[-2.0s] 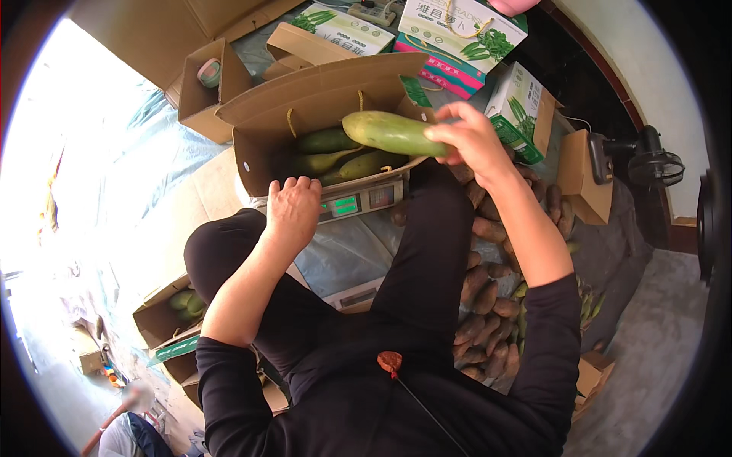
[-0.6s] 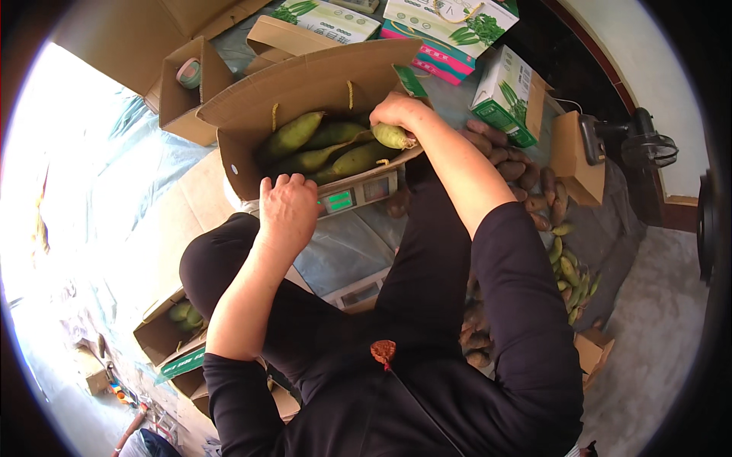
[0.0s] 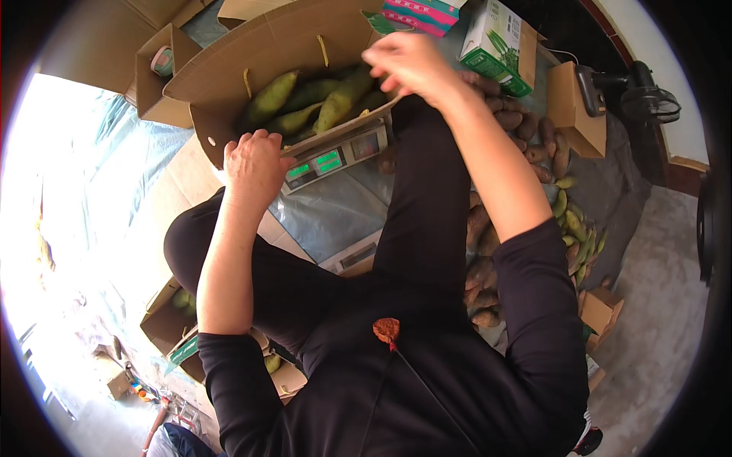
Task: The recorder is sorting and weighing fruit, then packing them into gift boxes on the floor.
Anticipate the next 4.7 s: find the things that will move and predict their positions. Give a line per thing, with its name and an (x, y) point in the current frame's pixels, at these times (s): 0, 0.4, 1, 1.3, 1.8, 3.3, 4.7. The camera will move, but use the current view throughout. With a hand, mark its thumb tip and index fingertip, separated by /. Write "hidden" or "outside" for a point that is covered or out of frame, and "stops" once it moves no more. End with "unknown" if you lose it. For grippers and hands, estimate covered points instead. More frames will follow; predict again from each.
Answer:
cardboard gift box of green radishes: (286, 91) (286, 91) (286, 91) (286, 91) (286, 91) (256, 82) (187, 272)
left hand: (290, 160)/(276, 146) (292, 161)/(280, 141) (292, 160)/(285, 137) (298, 146)/(287, 127) (248, 128)/(240, 107) (186, 131)/(191, 131) (157, 301)/(137, 309)
right hand: (372, 53)/(378, 55) (462, 167)/(460, 168) (427, 226)/(427, 229) (434, 223)/(433, 228) (480, 114)/(475, 110) (387, 14)/(385, 6) (207, 207)/(203, 197)

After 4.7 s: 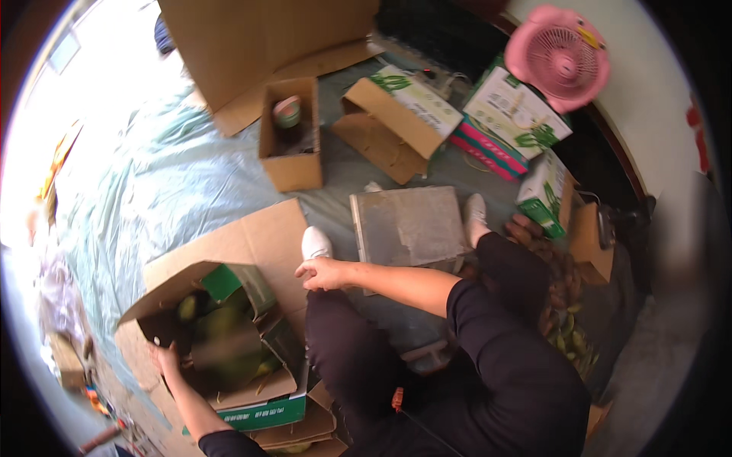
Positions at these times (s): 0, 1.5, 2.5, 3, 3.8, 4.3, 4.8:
cardboard gift box of green radishes: (217, 334) (207, 319) (229, 310) stops
green and white gift box with rope handles: (398, 118) (398, 118) (398, 118) (399, 119) (447, 122) (468, 202) (473, 208)
left hand: (172, 348)/(143, 345) (247, 321)/(235, 330) (402, 158)/(390, 155) (404, 144)/(401, 148) (442, 148)/(435, 144) (398, 262)/(397, 252) (406, 266)/(416, 237)
right hand: (303, 290)/(292, 276) (467, 245)/(460, 235) (475, 264)/(467, 246) (491, 268)/(481, 247) (497, 235)/(494, 220) (513, 215)/(516, 194) (515, 216)/(518, 202)

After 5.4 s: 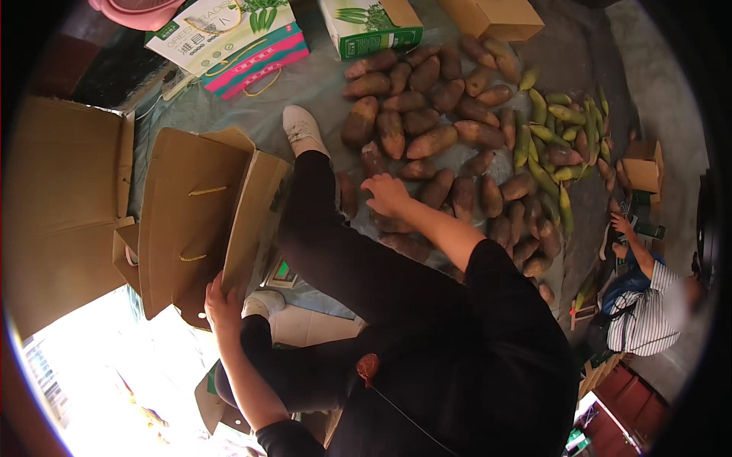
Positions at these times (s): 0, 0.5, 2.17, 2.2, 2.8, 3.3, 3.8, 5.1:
purple-brown radish: hidden hidden (397, 167) (398, 167) (381, 130) (378, 139) stops
purple-brown radish: hidden (408, 207) (408, 207) (408, 207) (408, 207) (408, 207) (411, 207) (405, 178)
right hand: (369, 195)/(365, 184) (336, 193)/(358, 183) (403, 183)/(408, 158) (403, 184)/(411, 160) (373, 149)/(399, 135) (383, 149)/(395, 133) (380, 227)/(375, 210) (407, 198)/(410, 188)

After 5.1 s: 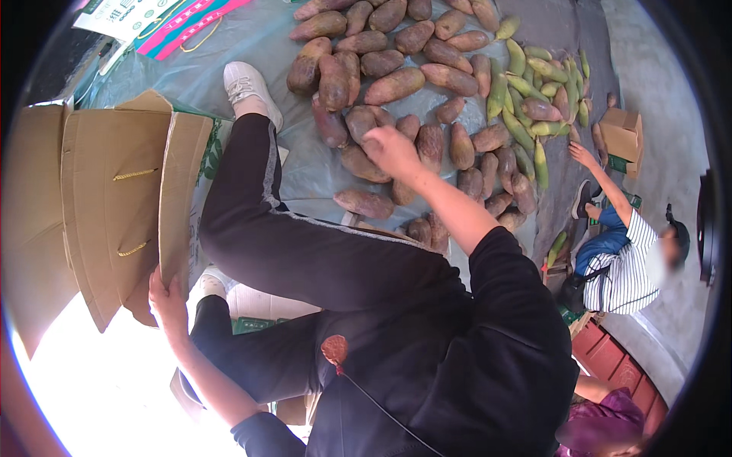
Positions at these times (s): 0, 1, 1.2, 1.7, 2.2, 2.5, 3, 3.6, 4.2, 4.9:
pinkish-purple radish: (364, 203) (360, 201) (385, 201) (382, 194) stops
brown radish: (419, 231) (419, 231) (419, 231) (419, 231) (420, 230) (420, 227) (420, 226) (439, 106) (431, 101) (431, 101)
right hand: (367, 149)/(370, 137) (355, 199)/(353, 196) (382, 185)/(379, 179) (406, 222)/(412, 217) (417, 241)/(419, 219) (414, 239)/(417, 216) (413, 236)/(420, 210) (439, 137)/(459, 107) (350, 161)/(346, 168) (398, 163)/(400, 150)

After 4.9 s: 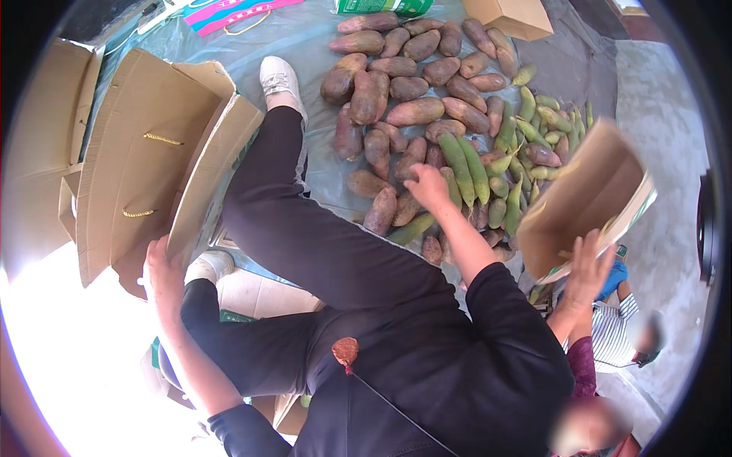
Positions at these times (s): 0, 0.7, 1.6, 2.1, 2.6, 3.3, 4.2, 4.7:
green and white gift box with rope handles: (166, 171) (167, 171) (174, 176) (179, 186) (186, 190) (184, 199) (184, 232) (188, 231)
green and white gift box with rope handles: (586, 203) (586, 203) outside outside outside outside (99, 95) (137, 87)
left hand: (173, 259)/(170, 234) (179, 254)/(173, 230) (182, 265)/(187, 248) (186, 264)/(190, 250) (189, 269)/(194, 250) (192, 282)/(199, 263) (198, 307)/(202, 290) (193, 308)/(200, 285)
right hand: (406, 183)/(411, 171) (439, 182)/(450, 165) outside outside outside (456, 50)/(439, 52) (138, 64)/(139, 81) (186, 84)/(190, 83)

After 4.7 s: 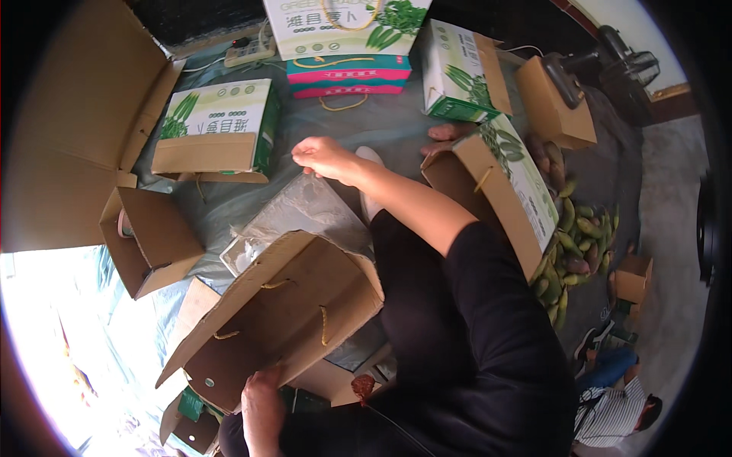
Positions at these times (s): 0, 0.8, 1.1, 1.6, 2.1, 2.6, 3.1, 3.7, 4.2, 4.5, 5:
green and white gift box with rope handles: (274, 314) (266, 306) (269, 302) (274, 302) (277, 310) (273, 320) (270, 308) (267, 301) stops
green and white gift box with rope handles: (494, 192) (495, 194) (496, 191) (430, 130) (192, 112) (195, 108) (203, 105) stops
green and white gift box with rope handles: hidden hidden hidden hidden hidden (597, 388) (597, 388) (597, 388) (597, 388) (519, 271) (517, 267)
left hand: (270, 389)/(281, 369) (267, 379)/(274, 362) (269, 381)/(274, 364) (272, 380)/(280, 364) (275, 383)/(283, 370) (275, 385)/(285, 363) (267, 375)/(278, 356) stops
right hand: (295, 157)/(295, 155) (522, 256)/(529, 254) (521, 260)/(536, 250) (511, 207)/(507, 196) (278, 103)/(291, 77) (238, 99)/(245, 101) (256, 162)/(259, 141) (433, 248)/(433, 236) (541, 271)/(571, 239) (546, 287)/(561, 268) (535, 320)/(565, 295)

